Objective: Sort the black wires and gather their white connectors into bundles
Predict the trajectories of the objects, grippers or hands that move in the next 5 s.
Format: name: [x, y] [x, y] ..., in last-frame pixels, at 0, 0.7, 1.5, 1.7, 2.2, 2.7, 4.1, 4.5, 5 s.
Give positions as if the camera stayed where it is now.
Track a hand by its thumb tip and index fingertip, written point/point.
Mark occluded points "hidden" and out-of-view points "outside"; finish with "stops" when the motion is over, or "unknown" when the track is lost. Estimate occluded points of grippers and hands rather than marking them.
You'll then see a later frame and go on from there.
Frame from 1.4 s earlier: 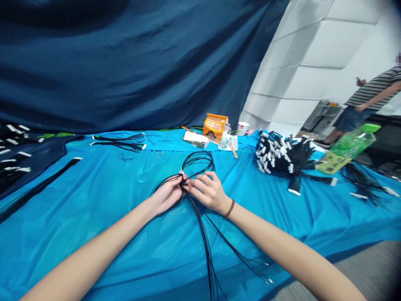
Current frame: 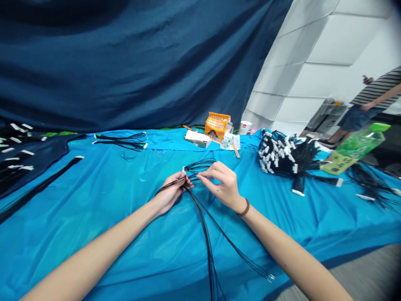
right hand: [200, 177]/[199, 179] [200, 176]/[199, 178] [199, 176]/[200, 179] [200, 177]/[200, 180] [199, 176]/[200, 180] [196, 181]/[194, 181] [191, 194]/[186, 193] [191, 193]/[185, 192] [231, 150]/[226, 146]

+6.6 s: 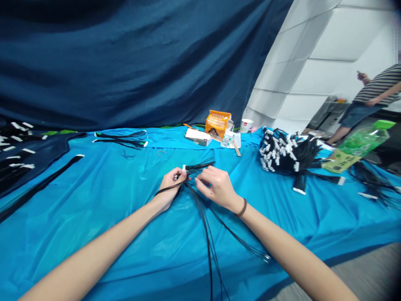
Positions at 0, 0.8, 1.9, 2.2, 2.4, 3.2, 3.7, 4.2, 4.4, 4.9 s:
left hand: [189, 171]/[187, 178] [190, 173]/[188, 179] [177, 168]/[179, 169] [182, 173]/[183, 175] [182, 173]/[183, 174] [188, 174]/[188, 174] [188, 175]/[189, 175] [186, 173]/[187, 174] [185, 174]/[186, 176] [189, 174]/[188, 177]
right hand: [196, 179]/[201, 187] [197, 177]/[199, 182] [204, 173]/[204, 171] [206, 171]/[207, 169] [207, 170]/[206, 169] [189, 188]/[191, 190] [190, 188]/[192, 191] [190, 186]/[185, 185] [211, 160]/[207, 160] [200, 175]/[199, 175]

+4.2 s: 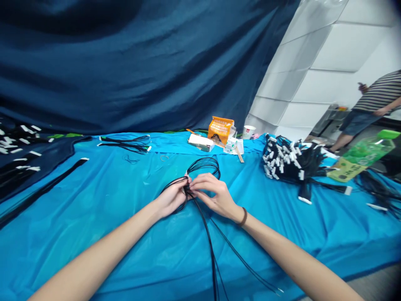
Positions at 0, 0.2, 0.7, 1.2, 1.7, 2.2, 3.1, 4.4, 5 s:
left hand: [190, 179]/[191, 180] [189, 180]/[190, 182] [193, 181]/[192, 184] [193, 180]/[193, 184] [193, 180]/[193, 184] [194, 180]/[193, 184] [197, 183]/[196, 190] [191, 183]/[192, 182] [193, 180]/[191, 182]
right hand: [195, 192]/[190, 192] [217, 167]/[212, 167] [205, 181]/[204, 182] [205, 181]/[204, 183] [205, 181]/[204, 184] [205, 182]/[203, 185] [201, 186]/[199, 188] [208, 178]/[204, 177] [205, 184]/[207, 190]

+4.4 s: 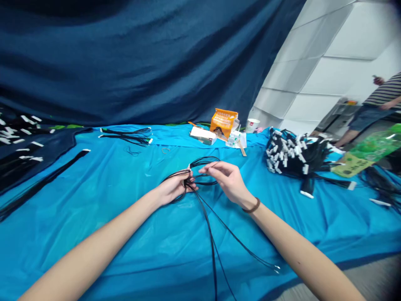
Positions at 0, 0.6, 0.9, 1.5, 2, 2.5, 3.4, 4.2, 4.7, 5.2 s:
left hand: [192, 175]/[193, 175] [194, 172]/[192, 175] [194, 169]/[193, 175] [196, 171]/[195, 176] [199, 177]/[202, 177] [189, 169]/[189, 171] [196, 174]/[194, 175] stops
right hand: [210, 170]/[206, 169] [207, 176]/[208, 183] [209, 175]/[211, 182] [206, 176]/[210, 183] [203, 177]/[201, 180] [209, 178]/[200, 176] [201, 186]/[196, 187] [200, 186]/[196, 186] stops

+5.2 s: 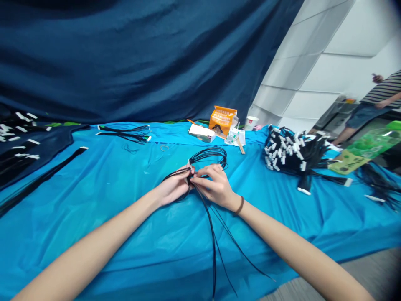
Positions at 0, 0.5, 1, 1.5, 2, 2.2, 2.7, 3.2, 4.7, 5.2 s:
left hand: [193, 171]/[193, 171] [187, 168]/[187, 169] [189, 168]/[188, 169] [196, 169]/[196, 175] [197, 171]/[197, 177] [197, 172]/[196, 177] [197, 173]/[198, 179] [192, 171]/[192, 170] stops
right hand: [195, 183]/[191, 181] [205, 175]/[199, 172] [229, 151]/[226, 145] [205, 175]/[203, 175] [204, 176]/[202, 176] [204, 177]/[202, 176] [203, 178]/[202, 178] [201, 183]/[195, 182] [197, 187]/[191, 185] [194, 187]/[190, 184]

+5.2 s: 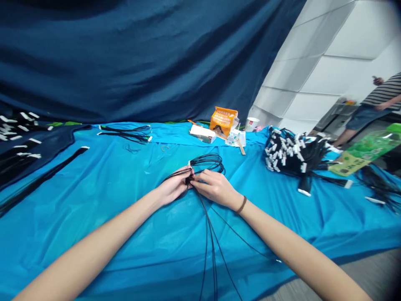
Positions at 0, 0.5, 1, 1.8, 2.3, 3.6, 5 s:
left hand: [194, 172]/[193, 171] [196, 173]/[195, 173] [193, 170]/[193, 169] [191, 165]/[189, 167] [190, 164]/[190, 168] [199, 173]/[198, 177] [191, 167]/[191, 169]
right hand: [195, 187]/[191, 184] [196, 186]/[190, 183] [201, 174]/[197, 175] [211, 172]/[217, 179] [213, 172]/[220, 178] [203, 176]/[200, 177] [199, 184]/[193, 184]

